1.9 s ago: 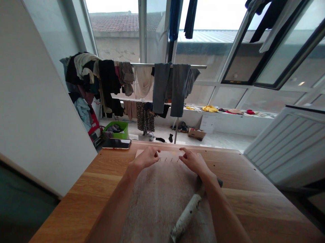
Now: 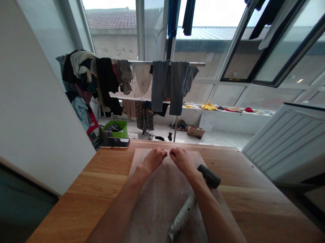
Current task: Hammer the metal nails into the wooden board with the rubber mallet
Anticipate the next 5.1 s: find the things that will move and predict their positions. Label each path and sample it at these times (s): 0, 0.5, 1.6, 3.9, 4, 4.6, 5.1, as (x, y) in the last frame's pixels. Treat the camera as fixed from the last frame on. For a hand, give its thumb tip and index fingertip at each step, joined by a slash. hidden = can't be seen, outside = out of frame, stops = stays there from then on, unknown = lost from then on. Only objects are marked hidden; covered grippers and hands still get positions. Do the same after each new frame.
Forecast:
wooden board: (166, 194) (166, 194) (166, 194) (127, 194) (121, 194) (141, 198) (166, 200)
left hand: (166, 155)/(166, 159) (164, 154)/(165, 159) (162, 169)/(162, 170) (57, 236)/(63, 220) (44, 236)/(53, 220) (86, 239)/(88, 227) (129, 213)/(133, 193)
right hand: (171, 154)/(169, 157) (172, 154)/(169, 157) (164, 168)/(165, 170) (175, 235)/(174, 213) (169, 235)/(166, 211) (199, 235)/(193, 218) (224, 230)/(214, 216)

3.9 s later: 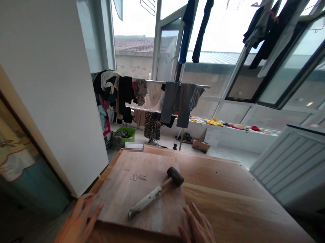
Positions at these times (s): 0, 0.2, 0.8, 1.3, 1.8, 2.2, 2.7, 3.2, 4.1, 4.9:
black rubber mallet with white handle: (158, 190) (158, 190) (158, 190) (158, 190) (202, 200) (218, 204) (219, 206) (221, 207) (221, 190) (216, 183)
wooden board: (145, 187) (141, 185) (157, 190) (176, 194) (174, 192) stops
left hand: (99, 206)/(100, 197) (92, 204)/(93, 196) (119, 211)/(117, 206) (149, 199)/(151, 185) (184, 198)/(181, 182) (179, 187)/(181, 183) (182, 197)/(183, 186) (182, 197)/(188, 192) (185, 198)/(186, 198) (179, 198)/(181, 199)
right hand: (184, 226)/(183, 208) (179, 225)/(177, 204) (204, 225)/(199, 213) (225, 225)/(217, 214) (196, 201)/(193, 198) (207, 201)/(203, 202) (208, 204)/(204, 202) (210, 207)/(206, 205) (209, 185)/(209, 169) (205, 181)/(201, 169)

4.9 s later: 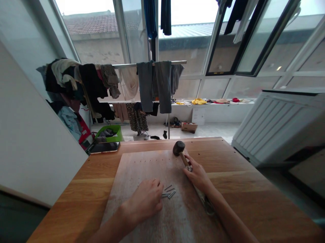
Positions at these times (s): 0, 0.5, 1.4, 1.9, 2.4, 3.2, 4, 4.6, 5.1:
black rubber mallet with white handle: (192, 173) (191, 173) (196, 175) (195, 179) (197, 177) (196, 177) (197, 178) (196, 179) (194, 180)
metal nail: hidden (164, 171) (171, 157) (174, 159) (174, 157) stops
left hand: (157, 199)/(160, 198) (161, 175)/(162, 176) (171, 159)/(172, 160) (174, 159)/(173, 159) (173, 159)/(174, 161) (175, 158)/(179, 158) (177, 158)/(177, 152) stops
right hand: (186, 169)/(182, 156) (186, 169)/(182, 156) (189, 169)/(188, 154) (189, 173)/(184, 157) (190, 169)/(187, 157) (187, 168)/(186, 165) (188, 161)/(186, 160) (186, 163)/(182, 161) (185, 165)/(181, 162)

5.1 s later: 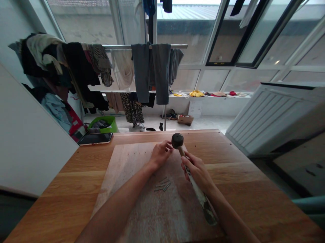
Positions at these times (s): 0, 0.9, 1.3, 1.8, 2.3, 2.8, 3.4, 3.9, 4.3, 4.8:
black rubber mallet with white handle: (190, 172) (190, 171) (190, 171) (190, 170) (187, 171) (186, 172) (183, 174) (183, 174) (185, 172) (186, 171)
metal nail: (154, 174) (154, 174) (154, 174) (156, 170) (164, 150) stops
left hand: (173, 150)/(174, 145) (174, 153)/(173, 145) (153, 169)/(157, 163) (154, 169)/(155, 168) (163, 150)/(165, 152) (164, 150)/(165, 151) (165, 150)/(166, 151) (164, 151)/(166, 152) (165, 154)/(164, 152) (163, 179)/(162, 181)
right hand: (182, 157)/(177, 154) (183, 155)/(179, 151) (184, 154)/(180, 152) (185, 154)/(179, 151) (182, 155)/(177, 153) (180, 158)/(176, 156) (176, 160)/(171, 157) (176, 160)/(171, 156) (179, 157)/(175, 154) (180, 156)/(177, 155)

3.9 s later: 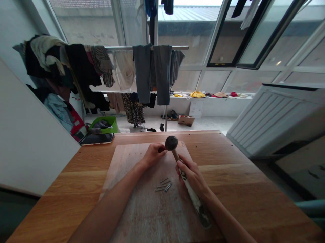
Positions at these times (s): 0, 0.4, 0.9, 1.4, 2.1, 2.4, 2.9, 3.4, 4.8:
black rubber mallet with white handle: (184, 175) (186, 173) (187, 172) (188, 170) (174, 175) (174, 176) stops
left hand: (165, 151)/(167, 152) (166, 155)/(165, 152) (164, 179)/(163, 181) (158, 149)/(160, 147) (160, 152)/(161, 151) (160, 152)/(162, 147) stops
right hand: (177, 161)/(172, 157) (180, 158)/(176, 154) (181, 157)/(178, 156) (181, 155)/(180, 156) (169, 160)/(169, 166) (169, 160)/(168, 167) (165, 162)/(162, 160) (166, 161)/(165, 166) (166, 161)/(163, 160)

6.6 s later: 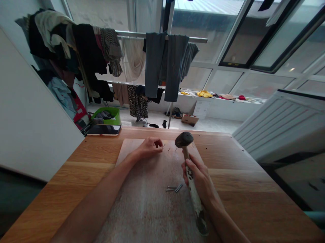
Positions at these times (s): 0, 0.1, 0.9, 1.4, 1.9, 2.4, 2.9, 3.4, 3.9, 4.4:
black rubber mallet with white handle: (190, 176) (190, 176) (182, 176) (181, 176) (180, 176) (182, 176) (189, 173) (189, 173) (180, 169) (173, 170)
left hand: (161, 149)/(161, 149) (161, 146)/(162, 144) (162, 149)/(165, 145) (162, 149)/(165, 143) (161, 149)/(165, 143) (162, 150)/(166, 143) (172, 179)/(169, 177) (169, 187)/(165, 186) (151, 150)/(153, 152) (152, 150)/(154, 152)
right hand: (185, 159)/(183, 164) (185, 159)/(184, 166) (176, 159)/(173, 161) (174, 161)/(169, 154) (174, 161)/(168, 156) (175, 161)/(171, 157) (183, 156)/(182, 160) (183, 157)/(181, 161) (174, 152)/(172, 153) (169, 154)/(166, 152)

